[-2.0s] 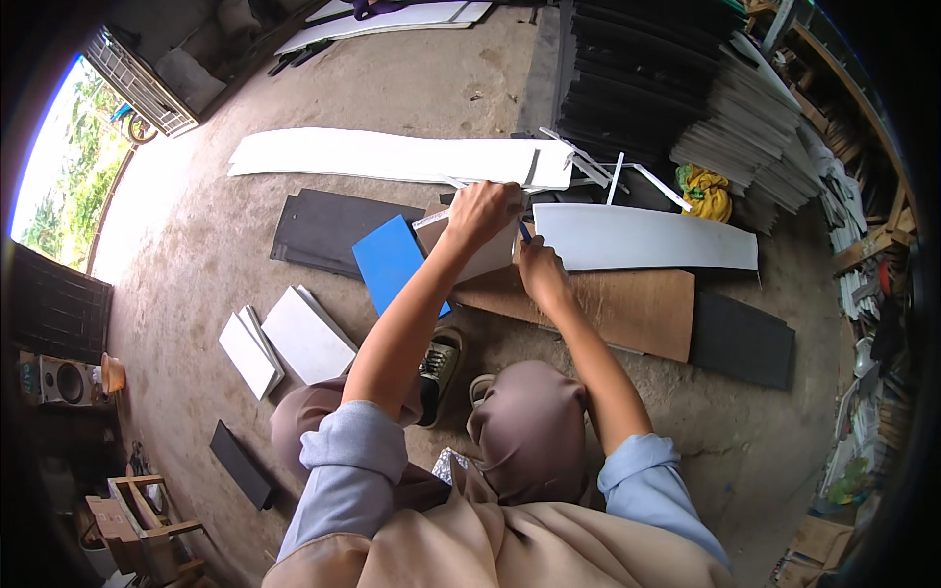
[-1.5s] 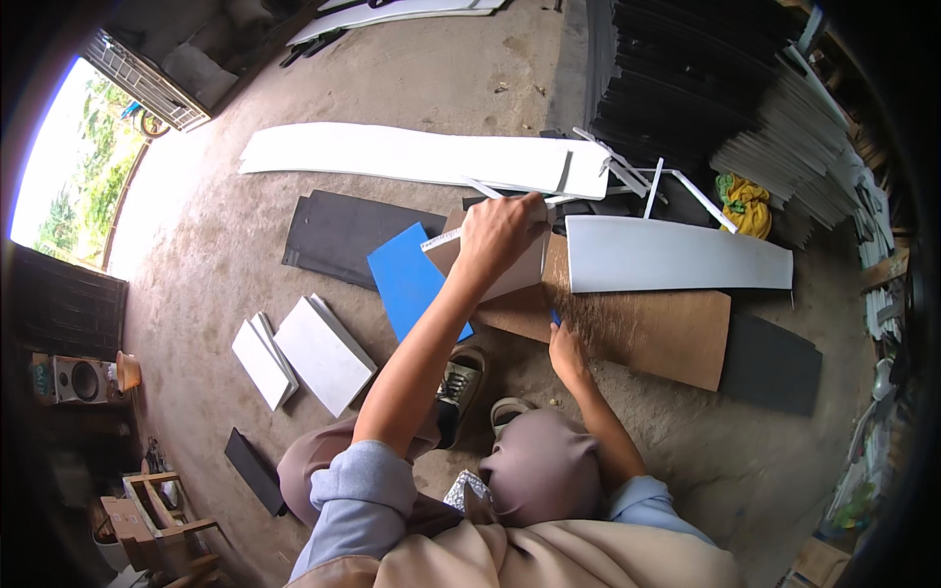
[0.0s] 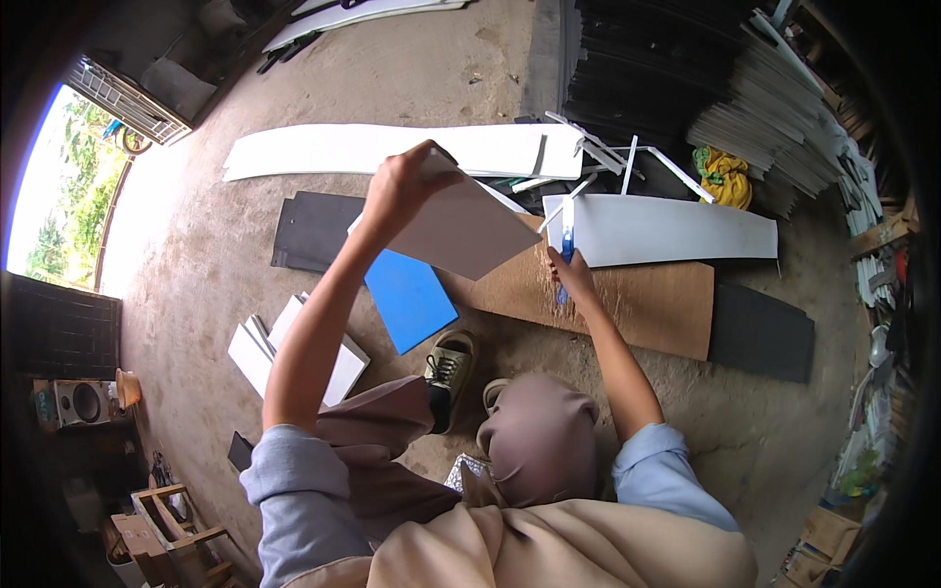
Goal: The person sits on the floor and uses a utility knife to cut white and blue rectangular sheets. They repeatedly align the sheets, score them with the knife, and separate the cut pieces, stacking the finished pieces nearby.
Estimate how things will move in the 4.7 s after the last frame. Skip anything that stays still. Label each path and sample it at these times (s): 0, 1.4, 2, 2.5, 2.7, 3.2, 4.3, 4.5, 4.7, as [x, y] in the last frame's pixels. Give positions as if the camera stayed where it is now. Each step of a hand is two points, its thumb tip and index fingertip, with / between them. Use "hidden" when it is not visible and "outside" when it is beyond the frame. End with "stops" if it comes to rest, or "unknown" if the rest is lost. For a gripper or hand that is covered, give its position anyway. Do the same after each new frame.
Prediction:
blue utility knife: [566, 253] [559, 168] [547, 145] [498, 182] [484, 247] [482, 266] [482, 266] [482, 266] [476, 258]
blue rectangular sheet: [406, 295] [406, 295] [406, 295] [406, 295] [406, 295] [406, 295] [406, 295] [406, 295] [392, 283]
white rectangular foam piece: [453, 223] [403, 227] [327, 235] [360, 243] [371, 263] [315, 336] [307, 347] stops
thin white foam strip: [566, 203] [516, 182] [460, 189] stops
left hand: [457, 178]/[446, 162] [319, 240]/[303, 231] [243, 268]/[251, 269] [309, 298]/[310, 295] [334, 319]/[331, 315] [317, 392]/[310, 384] [376, 312]/[353, 291] [417, 314]/[401, 291] [407, 319]/[394, 296]
right hand: [547, 249]/[559, 259] [532, 138]/[535, 137] [534, 160]/[541, 154] [502, 198]/[513, 190] [489, 260]/[499, 242] [361, 342]/[363, 328] [484, 227]/[483, 221] [517, 280]/[519, 268] [489, 275]/[493, 253]

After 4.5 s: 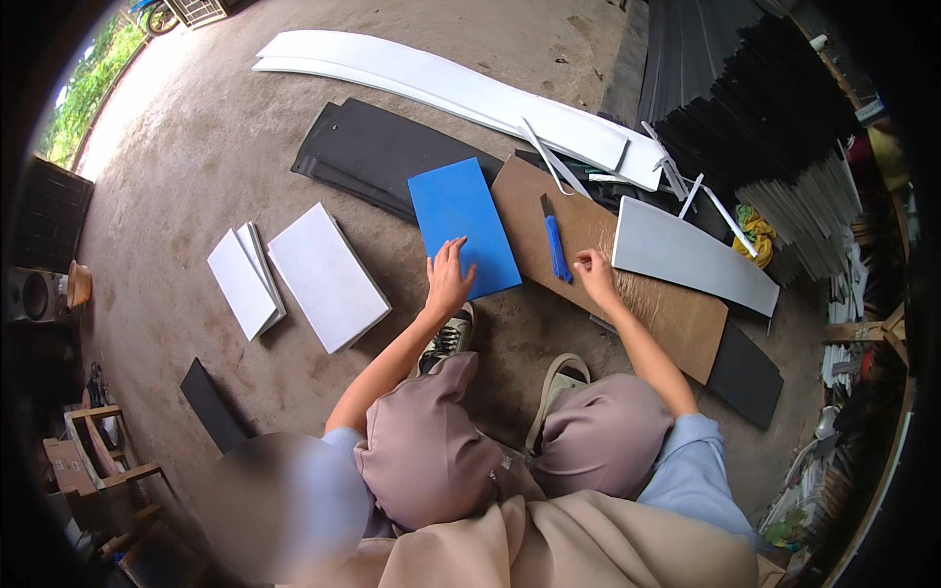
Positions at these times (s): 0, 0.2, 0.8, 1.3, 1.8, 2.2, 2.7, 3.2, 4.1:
blue utility knife: [554, 241] [550, 231] [553, 238] [683, 300] [707, 296] [587, 240] [620, 237] [652, 246] [648, 253]
blue rectangular sheet: [463, 228] [464, 228] [471, 226] [470, 229] [470, 229] [451, 233] [465, 152] [546, 232] [567, 244]
long white foam sheet: [697, 256] [697, 256] [697, 256] [686, 260] [645, 271] [612, 267] [623, 256] [623, 256] [664, 278]
left hand: [471, 269]/[462, 239] [458, 271]/[451, 242] [503, 215]/[496, 196] [613, 244]/[599, 220] [537, 222]/[518, 212] [436, 265]/[392, 256] [402, 182]/[386, 175] [507, 180]/[488, 165] [500, 239]/[500, 224]
right hand: [575, 265]/[579, 254] [548, 251]/[559, 231] [555, 259]/[563, 244] [669, 318]/[670, 313] [689, 309]/[685, 303] [562, 264]/[591, 257] [592, 252]/[612, 252] [625, 255]/[635, 255] [624, 267]/[636, 261]

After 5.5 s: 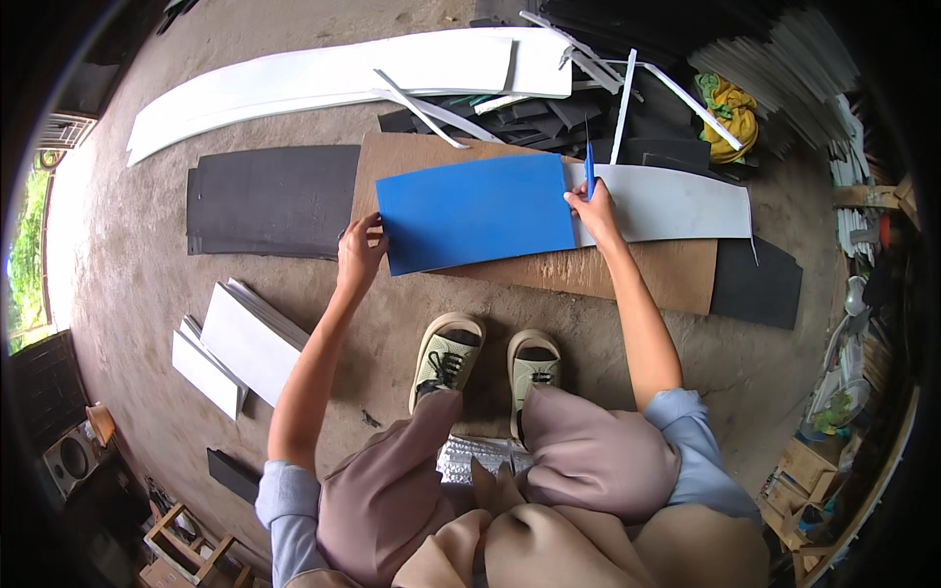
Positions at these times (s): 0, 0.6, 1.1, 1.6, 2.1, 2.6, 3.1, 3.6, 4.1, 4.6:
blue utility knife: [590, 169] [602, 204] [588, 212] [567, 200] [574, 271] [566, 197] [580, 284] [568, 203] [581, 287] [568, 203]
long white foam sheet: [617, 201] [640, 199] stops
left hand: [387, 241]/[379, 213] [533, 246]/[528, 177] [543, 256]/[533, 175] [547, 253]/[537, 174] unknown
right hand: [568, 191]/[583, 191] [601, 213]/[596, 233] [583, 232]/[592, 219] [561, 178]/[567, 183] [564, 245]/[566, 249] [562, 179]/[569, 183] [574, 262]/[575, 261] [560, 178]/[560, 181] [572, 260]/[576, 262] [557, 179]/[553, 186]

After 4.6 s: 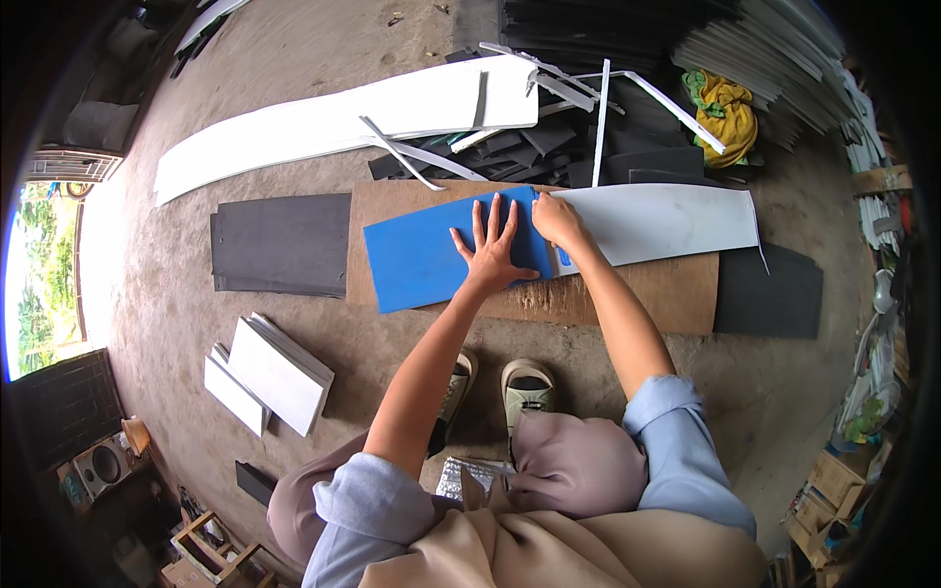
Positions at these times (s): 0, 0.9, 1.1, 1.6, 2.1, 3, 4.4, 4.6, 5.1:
blue utility knife: [553, 229] [559, 201] [549, 196] [551, 197] [585, 193] [597, 248] [554, 225] [553, 224] [559, 260]
blue rectangular sheet: [455, 245] [455, 248] [405, 236] [312, 213] stops
long white foam sheet: [617, 222] [617, 222] [617, 222] [555, 242] [563, 235] [569, 217] [570, 212] [574, 209] [577, 228]
right hand: [538, 206]/[538, 213] [549, 223]/[556, 187] [547, 225]/[553, 184] [553, 232]/[555, 195] [581, 218]/[587, 191] [588, 266]/[587, 247] [550, 233]/[560, 244] [550, 231]/[558, 244] [553, 263]/[562, 270]

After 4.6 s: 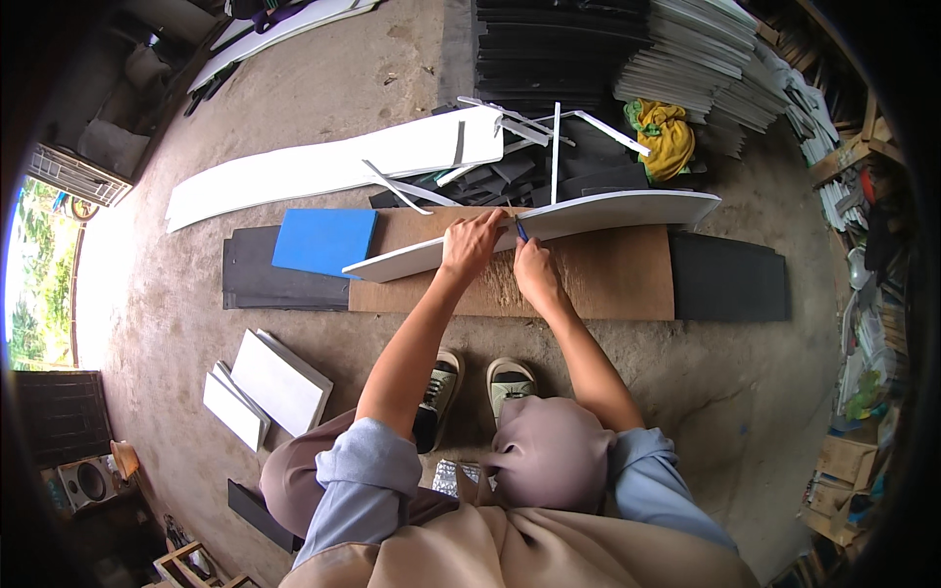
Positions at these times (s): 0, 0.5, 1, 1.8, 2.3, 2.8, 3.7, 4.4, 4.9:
blue utility knife: [522, 234] [532, 269] [522, 267] [550, 155] [589, 150] [622, 196] [480, 240] [519, 230] [510, 231]
blue rectangular sheet: [324, 241] [324, 241] [324, 241] [324, 241] [324, 241] [324, 241] [324, 241] [378, 261] [420, 277]
long white foam sheet: [540, 225] [545, 243] [539, 235] [604, 209] stops
white rectangular foam piece: hidden hidden hidden [410, 249] [394, 253] [466, 229] [413, 285] [393, 239] [393, 239]
left hand: [504, 229]/[499, 218] [513, 248]/[514, 234] [505, 241]/[501, 231] [366, 225]/[355, 206] [345, 266]/[330, 230] [353, 268]/[353, 245] [341, 266]/[335, 273] [333, 267]/[338, 256] [361, 304]/[343, 292]
right hand: [519, 238]/[528, 252] [526, 271]/[535, 279] [517, 272]/[525, 276] [508, 205]/[530, 173] [539, 146]/[569, 152] [606, 173]/[607, 177] [473, 265]/[482, 250] [499, 232]/[510, 232] [494, 252]/[505, 244]

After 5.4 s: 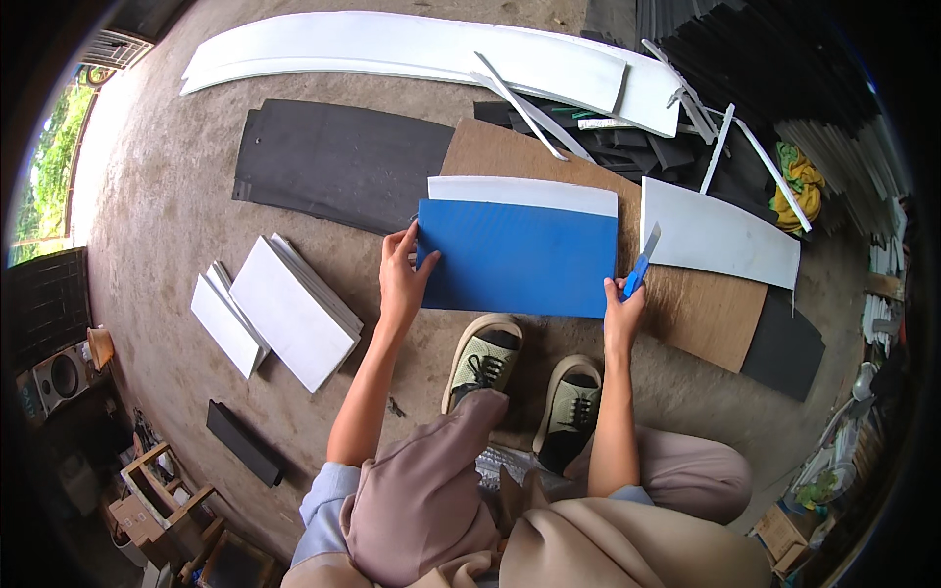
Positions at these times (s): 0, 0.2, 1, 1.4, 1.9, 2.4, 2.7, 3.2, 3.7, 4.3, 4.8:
blue utility knife: [638, 272] [645, 254] [645, 246] [644, 242] [646, 239] [648, 239] [636, 236] [614, 253] [599, 246] [527, 161] [517, 163]
blue rectangular sheet: [516, 257] [522, 242] [523, 236] [522, 236] [523, 235] [528, 229] [501, 202] [464, 204] [464, 226] stops
white rectangular foam piece: [522, 194] [522, 194] [522, 194] [522, 194] [514, 182] [519, 172] [501, 139] [514, 178] [513, 207] [508, 203] hidden
left hand: [435, 254]/[416, 222] [442, 241]/[422, 210] [442, 236]/[423, 205] [442, 236]/[424, 206] [437, 230]/[426, 208] [450, 224]/[437, 207] [404, 182]/[404, 162] [429, 202]/[420, 188] [439, 223]/[408, 208] [498, 250]/[476, 164] [504, 248]/[477, 164]
right hand: [608, 279]/[619, 285] [615, 261]/[626, 266] [614, 253]/[628, 258] [613, 253]/[629, 253] [614, 254]/[631, 255] [618, 253]/[634, 249] [605, 249]/[622, 236] [597, 249]/[593, 262] [598, 239]/[589, 249] [514, 142]/[526, 142] [492, 144]/[505, 153]

